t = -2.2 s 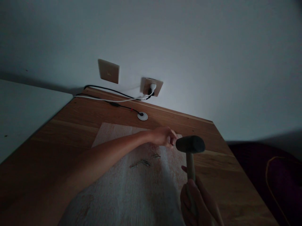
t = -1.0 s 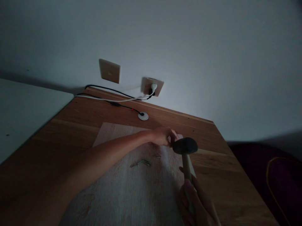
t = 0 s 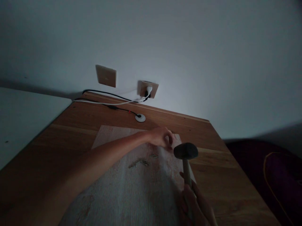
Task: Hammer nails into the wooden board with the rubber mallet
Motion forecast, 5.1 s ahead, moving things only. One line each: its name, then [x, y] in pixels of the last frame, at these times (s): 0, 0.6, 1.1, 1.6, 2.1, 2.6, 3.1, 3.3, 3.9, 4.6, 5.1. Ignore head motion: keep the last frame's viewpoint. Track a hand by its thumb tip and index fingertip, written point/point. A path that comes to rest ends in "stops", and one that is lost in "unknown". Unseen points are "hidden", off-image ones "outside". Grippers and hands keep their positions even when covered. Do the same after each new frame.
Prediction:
black rubber mallet with wooden handle: [186, 166] [185, 166] [185, 165] [185, 166] [185, 165] [186, 166] [186, 166] [186, 166] [186, 166] [185, 166] [177, 156]
left hand: [170, 149]/[172, 145] [151, 155]/[152, 157] [148, 153]/[149, 158] [160, 140]/[165, 139] [161, 142]/[164, 144] [161, 142]/[162, 142] [159, 142]/[162, 144] [159, 142]/[161, 145] [160, 144]/[165, 142] [160, 144]/[161, 144] [160, 144]/[161, 144]
right hand: [184, 181]/[179, 174] [185, 179]/[177, 174] [186, 180]/[178, 175] [187, 180]/[178, 174] [185, 180]/[178, 175] [186, 180]/[179, 175] [186, 180]/[178, 175] [186, 180]/[177, 175] [186, 179]/[179, 175] [186, 179]/[179, 175] [176, 169]/[169, 165]

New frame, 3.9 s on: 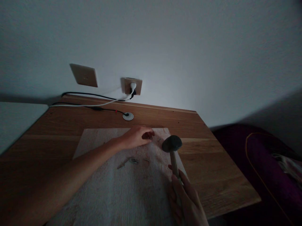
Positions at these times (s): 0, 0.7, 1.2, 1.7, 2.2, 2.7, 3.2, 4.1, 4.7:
black rubber mallet with wooden handle: [174, 159] [173, 159] [164, 151] [160, 152] [162, 152] [162, 152] [162, 152] hidden [159, 153]
right hand: [173, 172]/[169, 169] [172, 172]/[169, 169] [161, 164]/[158, 161] [156, 164]/[155, 161] [159, 167]/[158, 162] [160, 166]/[160, 161] [159, 168]/[157, 162] unknown

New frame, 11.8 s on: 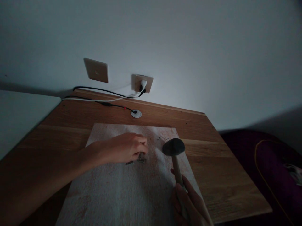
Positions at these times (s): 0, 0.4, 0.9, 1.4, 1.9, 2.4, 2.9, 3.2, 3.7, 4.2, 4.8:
black rubber mallet with wooden handle: [176, 164] [175, 163] [175, 163] [175, 163] [176, 163] [175, 163] [175, 163] [176, 162] [165, 149] stops
left hand: [138, 151]/[139, 157] [137, 149]/[139, 152] [144, 138]/[148, 143] [150, 136]/[154, 138] [149, 137]/[152, 141] [151, 139]/[153, 137] [151, 139]/[151, 140] [149, 138]/[152, 137] [150, 140]/[154, 131] [150, 141]/[157, 127] [150, 140]/[157, 128]
right hand: [175, 184]/[174, 174] [174, 188]/[174, 176] [175, 186]/[173, 175] [177, 183]/[173, 173] [174, 187]/[173, 175] [174, 188]/[172, 175] [176, 185]/[174, 173] [177, 184]/[174, 175] [163, 166]/[160, 161] [160, 164]/[159, 159] [163, 164]/[159, 161]

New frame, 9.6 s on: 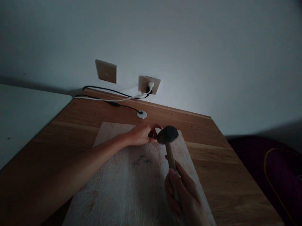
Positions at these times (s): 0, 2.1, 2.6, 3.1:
black rubber mallet with wooden handle: [169, 151] hidden hidden [174, 165]
left hand: [155, 141]/[163, 131] [153, 136]/[156, 136] [142, 154]/[145, 158] [140, 152]/[143, 159]

